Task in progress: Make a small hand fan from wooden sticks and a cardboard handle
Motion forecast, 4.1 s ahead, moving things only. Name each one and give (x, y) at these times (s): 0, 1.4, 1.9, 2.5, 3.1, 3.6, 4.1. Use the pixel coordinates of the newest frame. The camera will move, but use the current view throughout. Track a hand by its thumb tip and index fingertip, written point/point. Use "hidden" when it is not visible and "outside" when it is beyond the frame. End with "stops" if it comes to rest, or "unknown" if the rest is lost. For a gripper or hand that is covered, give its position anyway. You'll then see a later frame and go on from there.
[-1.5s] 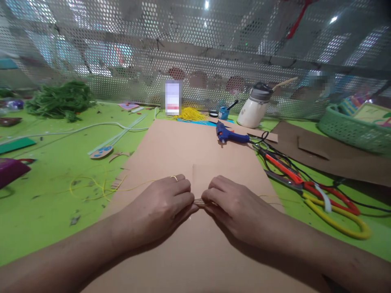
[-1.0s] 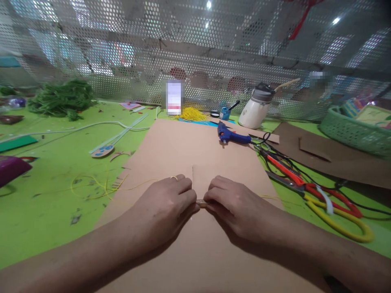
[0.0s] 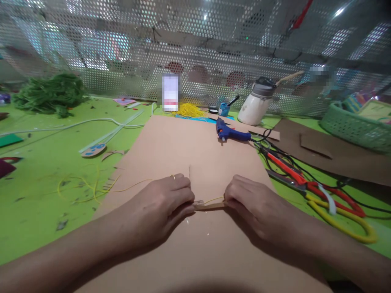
left hand: (196, 205)/(190, 216) (189, 210)/(193, 216) (191, 205)/(190, 217) (195, 204)/(190, 215) (196, 203)/(190, 214) (193, 201)/(190, 210) (192, 199)/(190, 209)
right hand: (229, 203)/(234, 214) (224, 211)/(224, 224) (218, 205)/(219, 215) (221, 203)/(221, 215) (239, 211)/(243, 222) (238, 207)/(239, 212) (233, 199)/(233, 211)

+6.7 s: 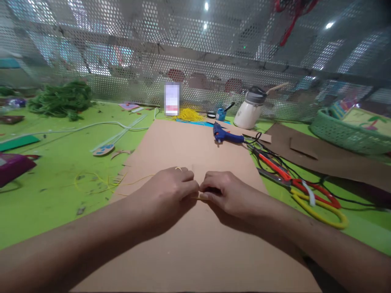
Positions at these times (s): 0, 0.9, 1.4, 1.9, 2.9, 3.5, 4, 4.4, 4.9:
brown cardboard handle roll with yellow string: (201, 195) (213, 197) (211, 196) (213, 196) (208, 195) (213, 194) (215, 195) stops
right hand: (201, 195)/(199, 199) (235, 198)/(237, 203) (231, 195)/(238, 205) (235, 191)/(247, 202) (221, 194)/(217, 201) (234, 196)/(230, 200) (241, 193)/(236, 190) (236, 188)/(233, 191) (245, 187)/(241, 193)

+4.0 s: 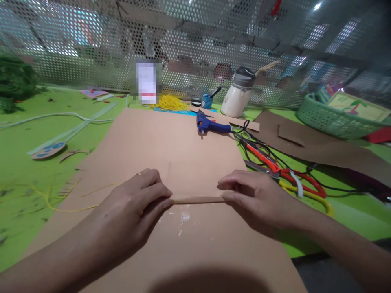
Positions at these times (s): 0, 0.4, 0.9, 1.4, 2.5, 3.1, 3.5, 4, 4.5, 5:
brown cardboard handle roll with yellow string: (195, 199) (196, 200) (197, 201) (190, 202) (188, 201) (189, 199) (189, 197) stops
left hand: (171, 197)/(169, 209) (170, 197)/(169, 208) (169, 199)/(168, 211) (169, 201)/(171, 210) (168, 197)/(168, 209) (166, 193)/(169, 203) (165, 191)/(164, 205) (167, 189)/(162, 208) (170, 191)/(166, 202) (170, 196)/(167, 209)
right hand: (225, 194)/(220, 190) (220, 189)/(216, 192) (230, 187)/(225, 194) (220, 203)/(215, 207) (219, 202)/(214, 204) (218, 196)/(221, 208) (219, 192)/(216, 201) (217, 190)/(218, 201) (217, 188)/(213, 196) (215, 194)/(211, 200)

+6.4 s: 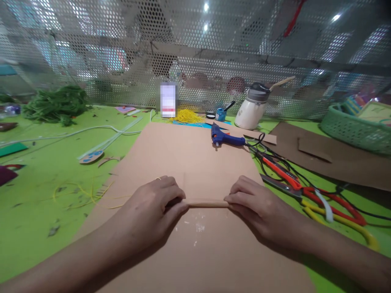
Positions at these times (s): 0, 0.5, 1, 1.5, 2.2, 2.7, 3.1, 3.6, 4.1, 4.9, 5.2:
brown cardboard handle roll with yellow string: (206, 203) (205, 204) (205, 204) (206, 204) (204, 202) (204, 205) (207, 205) (208, 205) (207, 202) (211, 199) (211, 196)
left hand: (187, 201)/(183, 211) (177, 205)/(177, 216) (190, 203)/(179, 212) (188, 202)/(180, 208) (186, 200)/(181, 212) (183, 203)/(181, 214) (189, 201)/(181, 212) (186, 200)/(185, 210) (185, 205)/(182, 219) (177, 203)/(182, 211) (181, 201)/(181, 212)
right hand: (232, 204)/(225, 211) (233, 202)/(235, 216) (233, 202)/(235, 215) (232, 201)/(224, 207) (230, 202)/(224, 209) (230, 203)/(224, 210) (232, 202)/(229, 206) (232, 201)/(232, 208) (230, 195)/(234, 201) (241, 194)/(233, 199) (240, 190)/(242, 198)

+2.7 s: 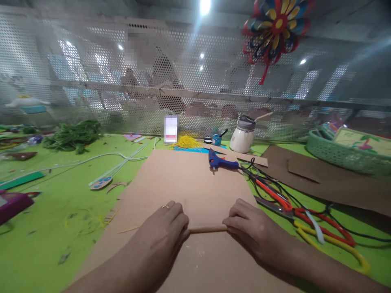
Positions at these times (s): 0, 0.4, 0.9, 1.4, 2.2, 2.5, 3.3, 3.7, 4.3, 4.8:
brown cardboard handle roll with yellow string: (206, 229) (209, 228) (210, 227) (209, 224) (212, 221) (213, 219) (213, 222) (211, 221) (211, 225) (212, 227)
left hand: (186, 227)/(185, 238) (193, 224)/(185, 236) (190, 223)/(189, 233) (189, 227)/(186, 243) (181, 226)/(185, 235) (185, 224)/(185, 236) (188, 222)/(188, 231) (185, 221)/(189, 227) (185, 222)/(187, 231) (187, 225)/(185, 238)
right hand: (230, 226)/(226, 234) (231, 224)/(229, 228) (231, 223)/(232, 231) (230, 218)/(234, 223) (240, 216)/(233, 222) (239, 213)/(241, 220) (237, 213)/(243, 225) (238, 223)/(239, 224) (239, 226)/(237, 234) (243, 231)/(244, 243)

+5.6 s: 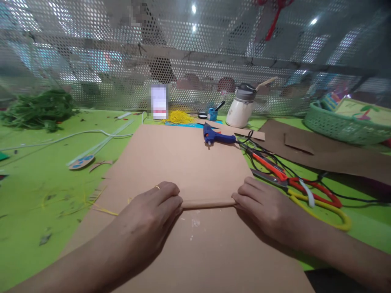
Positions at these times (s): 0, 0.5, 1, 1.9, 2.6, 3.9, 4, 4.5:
brown cardboard handle roll with yellow string: (207, 203) (207, 206) (207, 205) (207, 203) (206, 197) (206, 191) stops
left hand: (180, 208)/(184, 216) (180, 209)/(187, 213) (179, 206)/(182, 219) (179, 202)/(180, 216) (182, 197)/(184, 204) (180, 193)/(182, 198) (179, 196)/(179, 206) (168, 201)/(184, 199)
right hand: (239, 204)/(237, 214) (236, 205)/(233, 210) (238, 205)/(231, 209) (235, 198)/(238, 208) (235, 193)/(232, 200) (231, 183)/(232, 192) (231, 184)/(232, 193) (235, 190)/(228, 191)

